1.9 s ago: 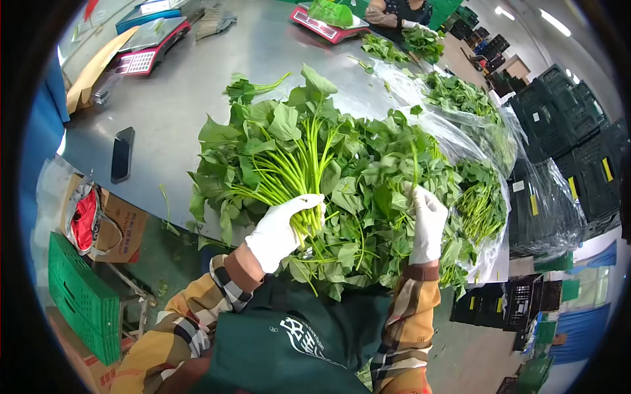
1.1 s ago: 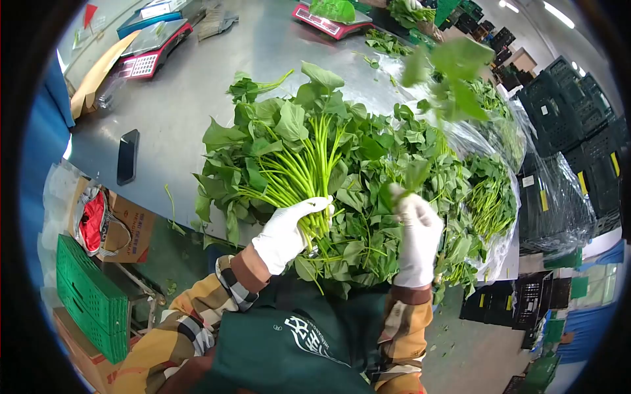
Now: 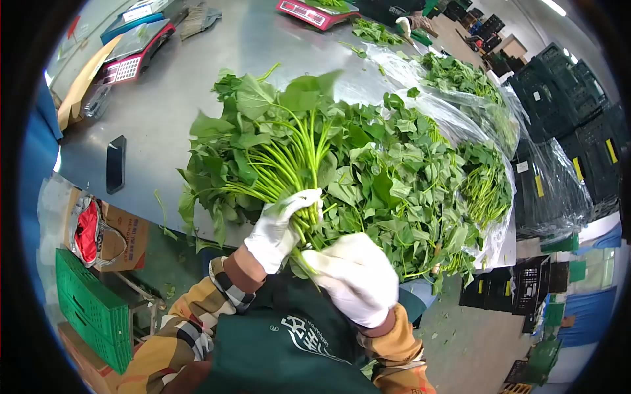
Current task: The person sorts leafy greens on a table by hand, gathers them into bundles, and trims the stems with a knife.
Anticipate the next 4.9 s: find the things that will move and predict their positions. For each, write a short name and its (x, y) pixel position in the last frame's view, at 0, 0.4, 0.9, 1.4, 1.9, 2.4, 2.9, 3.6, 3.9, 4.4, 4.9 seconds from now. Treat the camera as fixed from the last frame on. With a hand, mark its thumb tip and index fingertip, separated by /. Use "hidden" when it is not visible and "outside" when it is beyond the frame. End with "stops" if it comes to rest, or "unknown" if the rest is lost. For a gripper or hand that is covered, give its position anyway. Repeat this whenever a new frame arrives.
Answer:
bundle of leafy greens: (271, 153) (265, 153) (269, 152) (172, 92) (210, 113) (213, 118) (254, 163) (257, 150) (259, 156) (259, 157) (265, 160)
leafy green sprig: hidden hidden hidden hidden (408, 150) (415, 141) (328, 151) (308, 147) (312, 152) (308, 148) hidden
left hand: (307, 196)/(318, 193) (295, 195)/(309, 192) (294, 193)/(306, 190) (220, 163)/(223, 114) (234, 166)/(242, 139) (237, 170)/(245, 160) (299, 204)/(310, 196) (303, 192)/(305, 180) (300, 193)/(307, 185) (302, 196)/(306, 188) (310, 207)/(316, 196)
right hand: (321, 263)/(323, 253) (402, 194)/(405, 190) (437, 198)/(445, 189) (344, 207)/(349, 184) (398, 161)/(399, 155) (410, 170)/(408, 170) (354, 204)/(348, 194) (323, 211)/(327, 201) (324, 205)/(328, 197) (317, 214)/(323, 203) (359, 200)/(359, 181)

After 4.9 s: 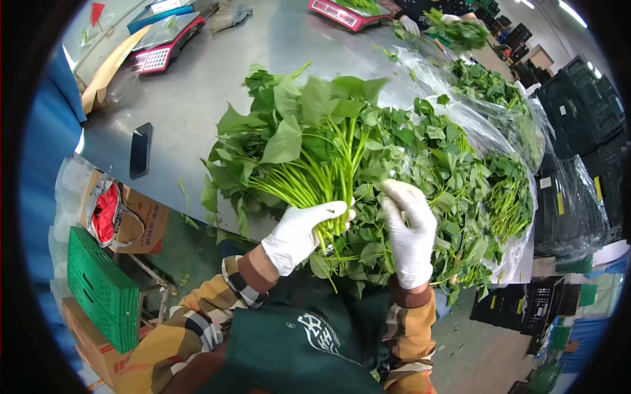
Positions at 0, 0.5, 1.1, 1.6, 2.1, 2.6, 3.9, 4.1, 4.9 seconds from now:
bundle of leafy greens: (296, 158) (309, 160) (316, 165) (314, 167) (313, 167) (312, 166) (309, 166) (294, 162) (284, 121)
leafy green sprig: hidden (411, 165) (378, 166) (372, 162) (387, 167) (386, 171) (371, 173) hidden hidden
left hand: (337, 208)/(345, 196) (335, 225)/(343, 212) (350, 230)/(350, 218) (352, 231)/(353, 211) (347, 216)/(353, 209) (346, 219)/(353, 214) (349, 219)/(352, 206) (338, 199)/(347, 193) (308, 212)/(313, 195)
right hand: (386, 204)/(388, 186) (413, 183)/(414, 178) (370, 205)/(377, 200) (379, 197)/(386, 190) (396, 204)/(395, 194) (383, 214)/(378, 213) (367, 219)/(373, 215) (373, 222)/(378, 220) (426, 205)/(421, 205)

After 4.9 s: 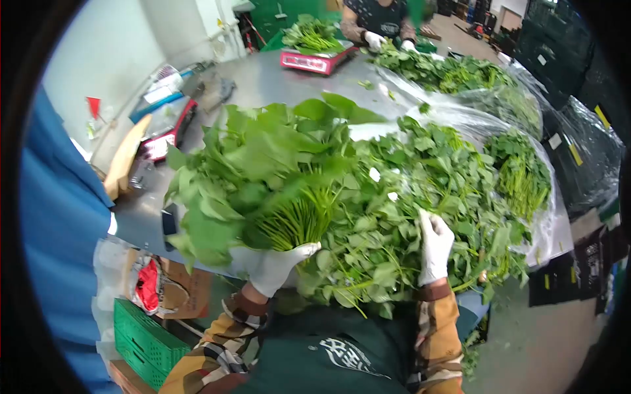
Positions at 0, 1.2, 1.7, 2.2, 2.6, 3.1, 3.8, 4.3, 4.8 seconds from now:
bundle of leafy greens: (271, 182) (242, 168) (230, 165) (181, 132) (227, 90) (270, 86) stops
left hand: (310, 250)/(313, 235) (208, 187)/(208, 178) (205, 183)/(204, 177) (228, 146)/(227, 145) (265, 96)/(265, 95) (292, 89)/(281, 100) (277, 92)/(284, 71) (409, 176)/(427, 159) (443, 119)/(439, 122)
right hand: (423, 215)/(420, 216) (412, 235)/(414, 227) (413, 236)/(414, 228) (413, 236)/(413, 227) (414, 238)/(412, 227) (409, 239)/(409, 228) (411, 234)/(410, 225) (416, 235)/(417, 228) (481, 177)/(477, 171)

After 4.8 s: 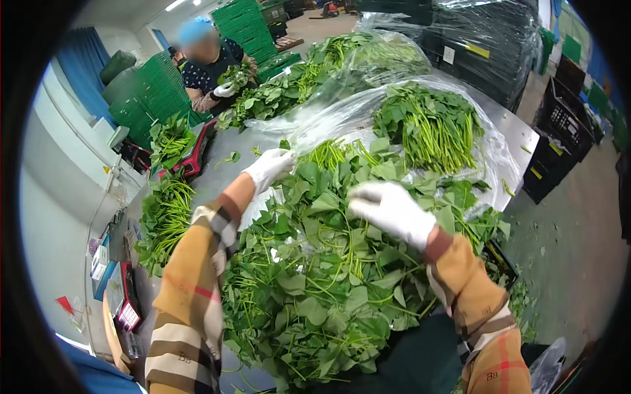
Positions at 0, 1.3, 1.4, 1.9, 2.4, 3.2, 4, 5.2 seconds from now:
thick-stemmed bundle of leafy greens: (330, 172) (327, 177) (321, 180) (284, 256) (251, 318) (303, 326) (311, 346) (272, 325)
left hand: (295, 156)/(296, 158) (318, 183)/(318, 154) (314, 193)/(315, 160) (276, 285)/(273, 226) (236, 343)/(205, 293) (297, 349)/(267, 323) (301, 374)/(286, 337) (260, 333)/(268, 316)
right hand: (354, 209)/(352, 196) (330, 166)/(327, 158) (324, 174)/(324, 161) (288, 274)/(293, 235) (244, 337)/(245, 307) (277, 351)/(281, 316) (298, 373)/(300, 334) (243, 391)/(248, 319)

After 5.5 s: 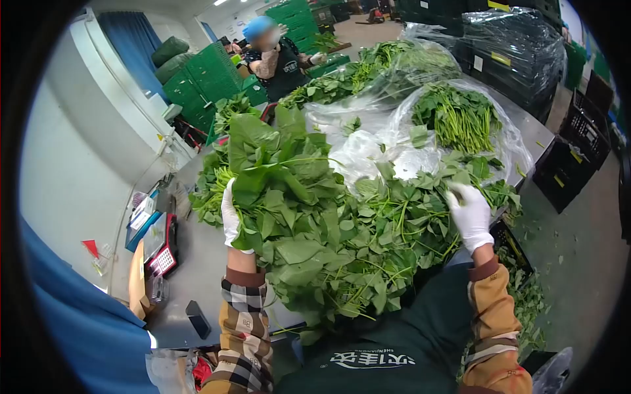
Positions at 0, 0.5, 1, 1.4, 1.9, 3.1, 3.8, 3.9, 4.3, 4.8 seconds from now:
thick-stemmed bundle of leafy greens: (286, 192) (311, 185) (384, 180) (472, 210) (483, 229) (352, 228) (382, 251) (380, 251) (372, 261) (357, 259)
curved knife with wooden handle: (461, 214) (457, 205) (522, 186) (518, 201) (513, 208) hidden (464, 209) (477, 198) (396, 225) (389, 221)
left hand: (232, 182)/(248, 174) (269, 165)/(281, 159) (412, 172)/(410, 163) (503, 229)/(506, 212) (513, 251)/(510, 239) (381, 219)/(381, 195) (406, 262)/(412, 232) (408, 260)/(412, 230) (405, 256)/(401, 234) (376, 252)/(387, 242)
right hand: (447, 195)/(452, 186) (459, 218)/(466, 216) (514, 206)/(511, 204) (518, 237)/(524, 226) (521, 251)/(523, 245) (496, 262)/(501, 251) (453, 244)/(459, 233) (454, 243)/(460, 224) (409, 249)/(417, 219) (407, 245)/(418, 233)

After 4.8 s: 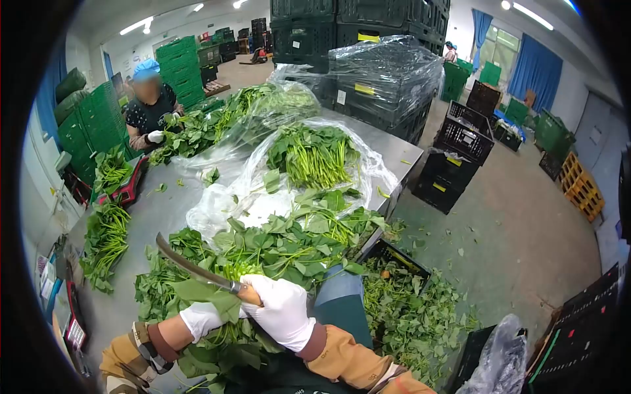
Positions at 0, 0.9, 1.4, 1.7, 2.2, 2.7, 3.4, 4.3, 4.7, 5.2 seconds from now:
thick-stemmed bundle of leafy greens: (227, 310) (187, 267) (143, 194) (212, 241) (206, 244) stops
curved knife with wooden handle: (215, 278) (376, 273) (397, 268) (354, 259) (247, 306) (254, 267) (279, 246) (389, 270) (315, 263) (322, 260)
pile of loose green leaves: (251, 261) (251, 261) (251, 261) (251, 261) (251, 261) (182, 300) (198, 292) (188, 288) stops
left hand: (234, 302)/(244, 292) (185, 270)/(172, 231) (161, 223)/(159, 201) (205, 280)/(206, 247) (232, 369)/(207, 338) (265, 312)/(246, 290) (292, 300)/(254, 275) (357, 309)/(355, 289) (276, 309)/(263, 286) (260, 322)/(242, 301)
right hand: (241, 295)/(246, 284) (369, 283)/(386, 268) (390, 286)/(393, 278) (347, 282)/(350, 269) (250, 317)/(245, 298) (253, 280)/(255, 265) (287, 271)/(284, 264) (383, 276)/(383, 267) (327, 281)/(330, 267) (330, 277)/(335, 270)

